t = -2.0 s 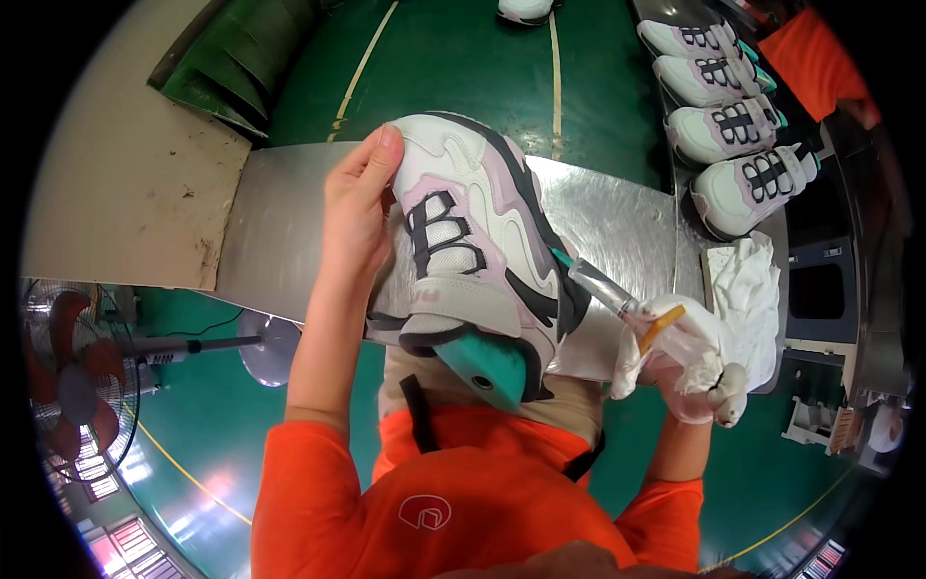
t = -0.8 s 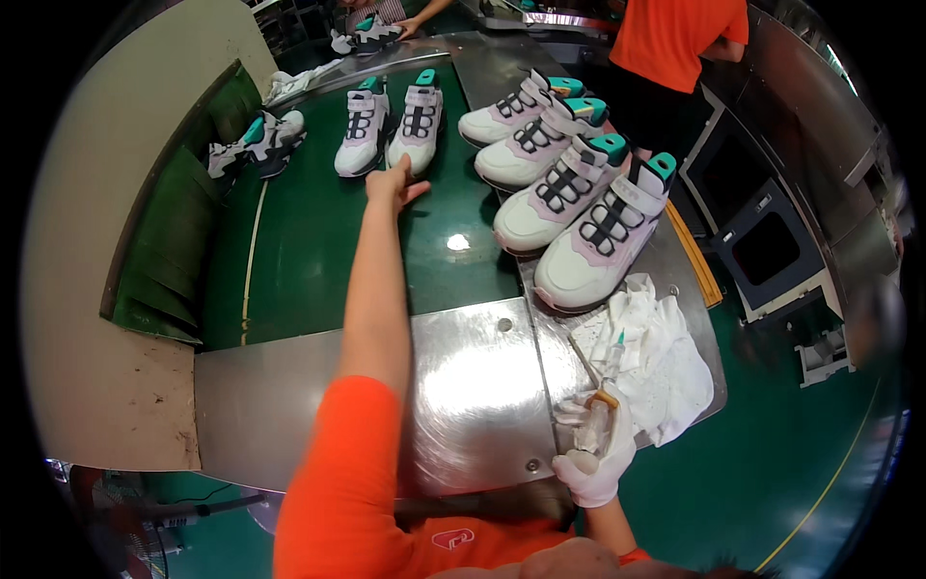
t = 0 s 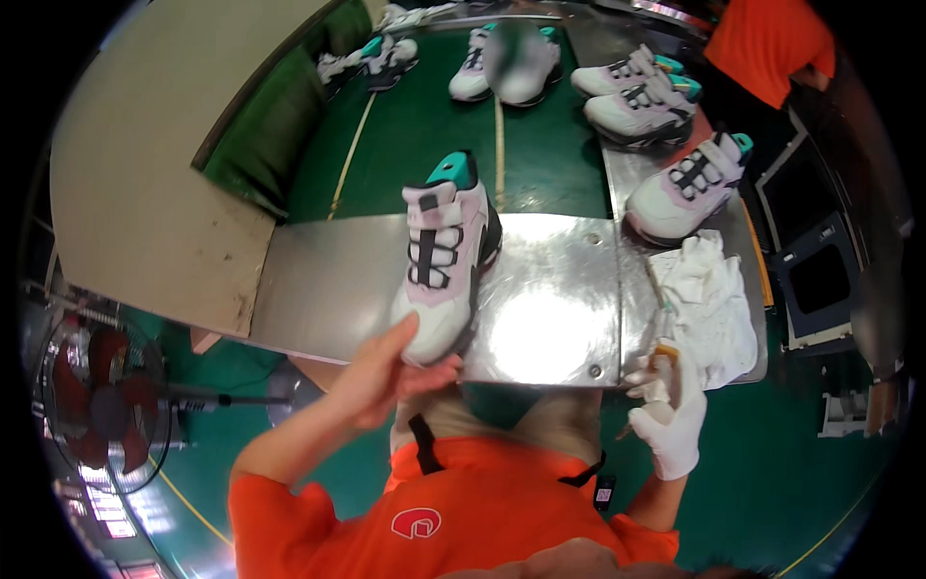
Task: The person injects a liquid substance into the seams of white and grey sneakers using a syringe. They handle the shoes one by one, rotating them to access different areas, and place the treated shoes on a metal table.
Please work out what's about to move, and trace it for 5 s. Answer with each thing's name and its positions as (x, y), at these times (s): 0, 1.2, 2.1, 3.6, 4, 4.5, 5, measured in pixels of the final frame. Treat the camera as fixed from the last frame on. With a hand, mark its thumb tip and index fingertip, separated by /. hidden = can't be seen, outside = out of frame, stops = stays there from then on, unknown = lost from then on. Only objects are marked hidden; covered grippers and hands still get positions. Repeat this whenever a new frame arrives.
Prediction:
syringe with green tip: (664, 330) (557, 333) (570, 345) (549, 350) (535, 330) (532, 337) (540, 338)
white, grey and pink sneaker: (444, 263) (419, 333) (438, 343) (442, 317) (451, 285) (445, 277) (433, 292)
left hand: (413, 314)/(443, 330) (398, 375)/(399, 368) (396, 390)/(406, 382) (402, 368)/(405, 325) (400, 318)/(402, 255) (413, 286)/(447, 233) (518, 286)/(524, 275)
right hand: (629, 409)/(659, 342) (697, 402)/(594, 341) (696, 429)/(600, 352) (539, 496)/(552, 381) (514, 440)/(528, 367) (511, 442)/(519, 380) (531, 454)/(534, 368)

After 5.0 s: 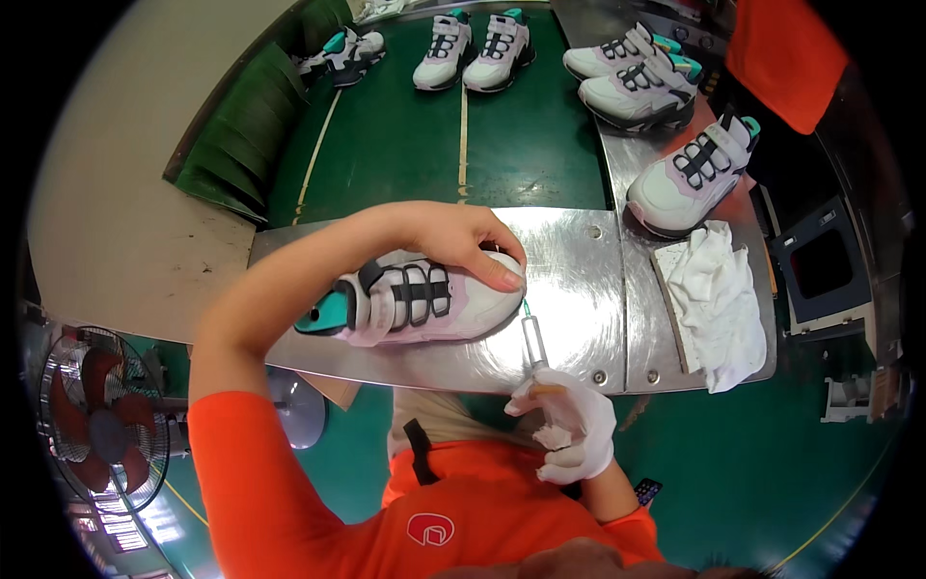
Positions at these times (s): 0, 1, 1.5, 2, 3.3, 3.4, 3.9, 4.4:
syringe with green tip: (535, 345) (456, 270) (477, 267) (493, 294) (690, 299) (695, 300) (699, 319) (703, 316)
white, grey and pink sneaker: (498, 55) (498, 55) (498, 55) (498, 55) (498, 55) (498, 55) (498, 55) (532, 44)
white, grey and pink sneaker: (417, 298) (407, 309) (409, 297) (414, 297) (455, 206) (481, 120) (479, 50) (487, 43)
white, grey and pink sneaker: (443, 54) (443, 54) (443, 54) (443, 54) (443, 54) (443, 54) (443, 54) (451, 34)
left hand: (509, 289)/(516, 275) (348, 237)/(378, 185) (332, 215)/(355, 193) (333, 212)/(360, 202) (387, 139)/(401, 155) (402, 107)/(420, 122) (491, 77)/(473, 79) (501, 77)/(455, 52)
right hand: (529, 469)/(530, 378) (616, 481)/(504, 284) (597, 403)/(504, 294) (608, 392)/(524, 311) (624, 376)/(680, 318) (620, 379)/(681, 321) (623, 382)/(647, 371) (635, 356)/(658, 340)

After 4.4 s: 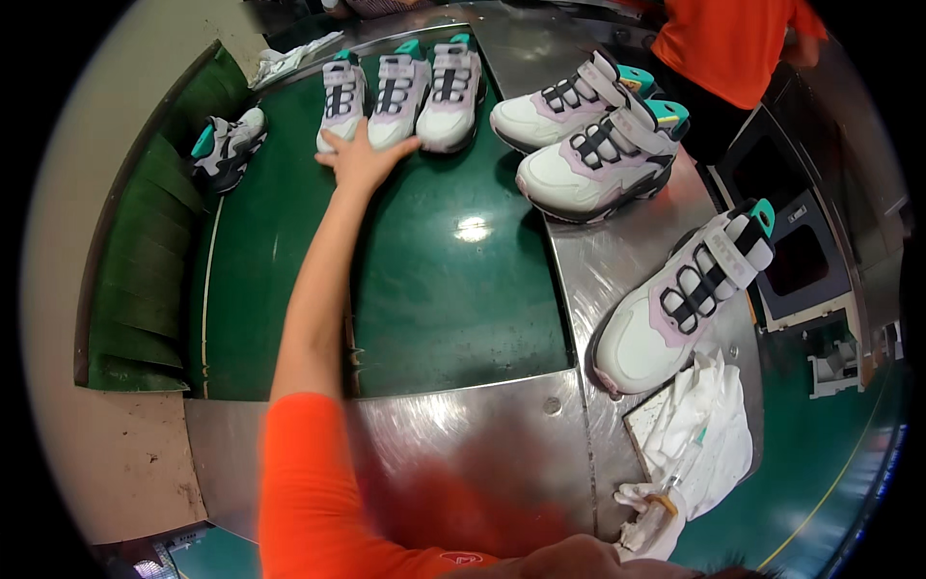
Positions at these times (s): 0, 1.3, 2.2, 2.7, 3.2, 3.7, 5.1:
syringe with green tip: (683, 463) (665, 506) outside (517, 533) (497, 568) (546, 561) (604, 577)
white, grey and pink sneaker: (396, 98) (384, 119) stops
white, grey and pink sneaker: (596, 165) (362, 543) (439, 574) (420, 573) (422, 574) (427, 577) outside
white, grey and pink sneaker: (342, 104) (251, 235) hidden hidden hidden hidden hidden
left hand: (418, 144)/(360, 115) outside/(381, 530) outside outside outside outside outside
right hand: (605, 518)/(631, 494) (595, 565)/(652, 506) outside outside outside/(554, 565) outside outside/(621, 569)

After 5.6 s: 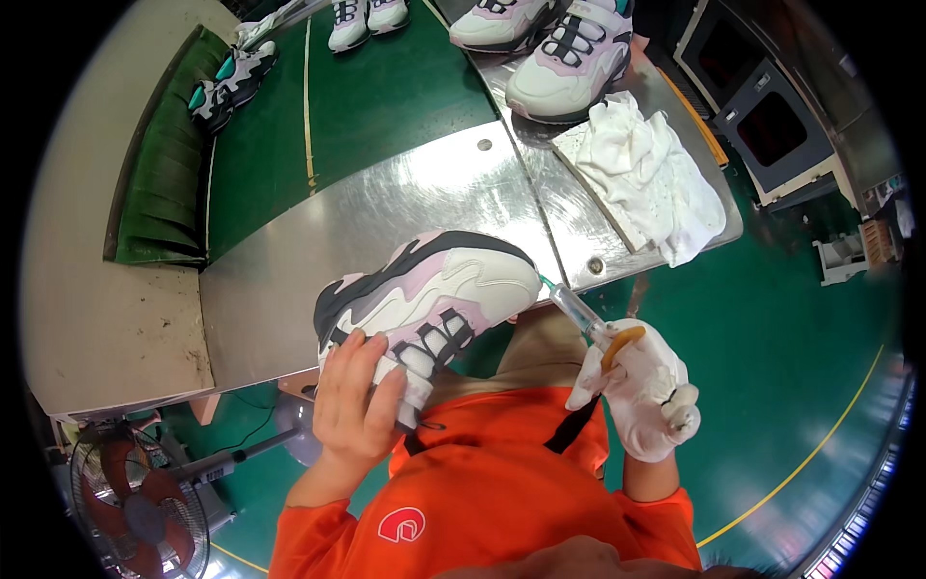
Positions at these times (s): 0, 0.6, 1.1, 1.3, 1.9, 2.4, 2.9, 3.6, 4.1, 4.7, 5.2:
syringe with green tip: (579, 311) (548, 302) (529, 311) (526, 315) (535, 246) (302, 206) (343, 211) (595, 210) (631, 202) (630, 188) (601, 180)
white, grey and pink sneaker: (424, 311) (434, 275) (424, 258) (419, 250) (362, 271) (298, 279) (310, 271) (346, 241) (380, 4) (398, 2) (398, 2)
white, grey and pink sneaker: (499, 23) (499, 23) (499, 23) (499, 23) (499, 23) (499, 23) (499, 23) (499, 23) (499, 23) (510, 2) (282, 255)
left hand: (392, 373)/(393, 367) (386, 336)/(364, 273) (370, 334)/(360, 240) (391, 274)/(414, 188) (424, 216)/(446, 165) (234, 225)/(258, 186) (242, 220)/(269, 192) (279, 219)/(300, 229) (371, 22)/(385, 29) (531, 26)/(493, 7) (318, 265)/(269, 251)
right hand: (689, 425)/(595, 326) (558, 447)/(550, 346) (513, 430)/(519, 349) (511, 424)/(520, 349) (620, 434)/(564, 324) (440, 281)/(353, 213) (455, 249)/(381, 200) (560, 279)/(599, 206) (591, 268)/(619, 225) (567, 257)/(616, 208) (550, 243)/(596, 175)

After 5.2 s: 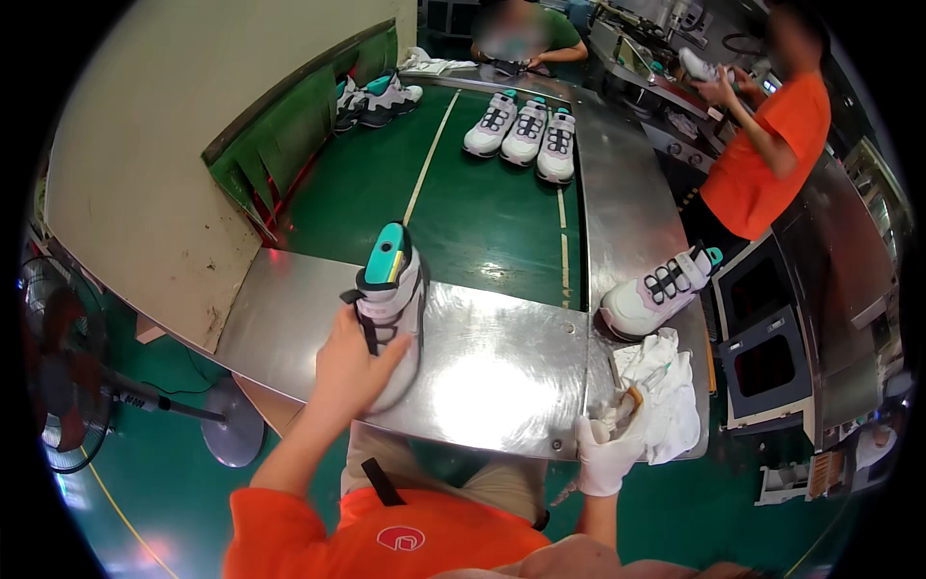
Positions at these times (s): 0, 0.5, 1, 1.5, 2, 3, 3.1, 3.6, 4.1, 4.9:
syringe with green tip: (637, 391) (603, 157) (607, 143) (639, 354) (623, 428) (483, 372) (480, 370) (479, 366) (514, 383) (480, 261)
white, grey and pink sneaker: (556, 148) (556, 148) (550, 146) (525, 146) stops
white, grey and pink sneaker: (391, 316) (401, 320) (402, 333) (437, 327) (409, 368) (398, 365) (397, 365) (402, 368) (413, 371) (409, 374)
left hand: (408, 340)/(366, 295) (426, 389)/(380, 324) (428, 414)/(381, 346) (456, 419)/(470, 386) (382, 410)/(395, 393) (393, 408)/(406, 398) (394, 408)/(407, 398) (397, 412)/(403, 401) stops
right hand: (582, 417)/(635, 385) (552, 203)/(589, 161) (560, 175)/(594, 148) (573, 408)/(627, 357) (640, 455)/(636, 429) (571, 424)/(516, 375) (567, 423)/(512, 375) (590, 364)/(514, 376) (626, 411)/(546, 388) (455, 340)/(476, 288)

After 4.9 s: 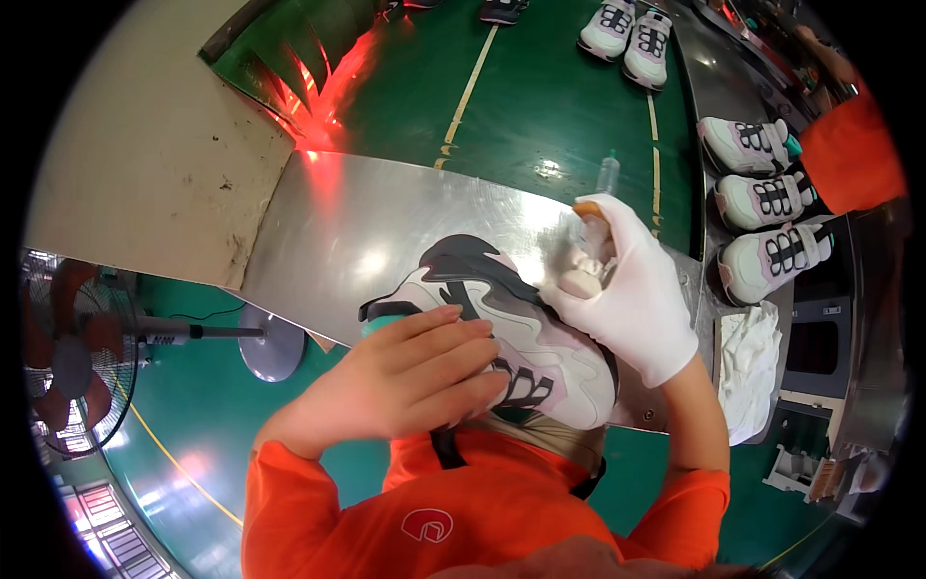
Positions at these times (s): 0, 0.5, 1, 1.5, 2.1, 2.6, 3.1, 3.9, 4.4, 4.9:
syringe with green tip: (605, 185) (576, 168) (577, 150) (572, 133) (575, 94) (760, 310) (600, 126) (513, 118) (762, 355) (661, 400)
right hand: (564, 289)/(592, 219) (540, 290)/(562, 202) (544, 280)/(557, 187) (559, 253)/(557, 182) (546, 212)/(552, 135) (699, 379)/(752, 315) (557, 244)/(571, 164) (523, 248)/(501, 185) (701, 417)/(752, 362) (738, 506)/(677, 415)

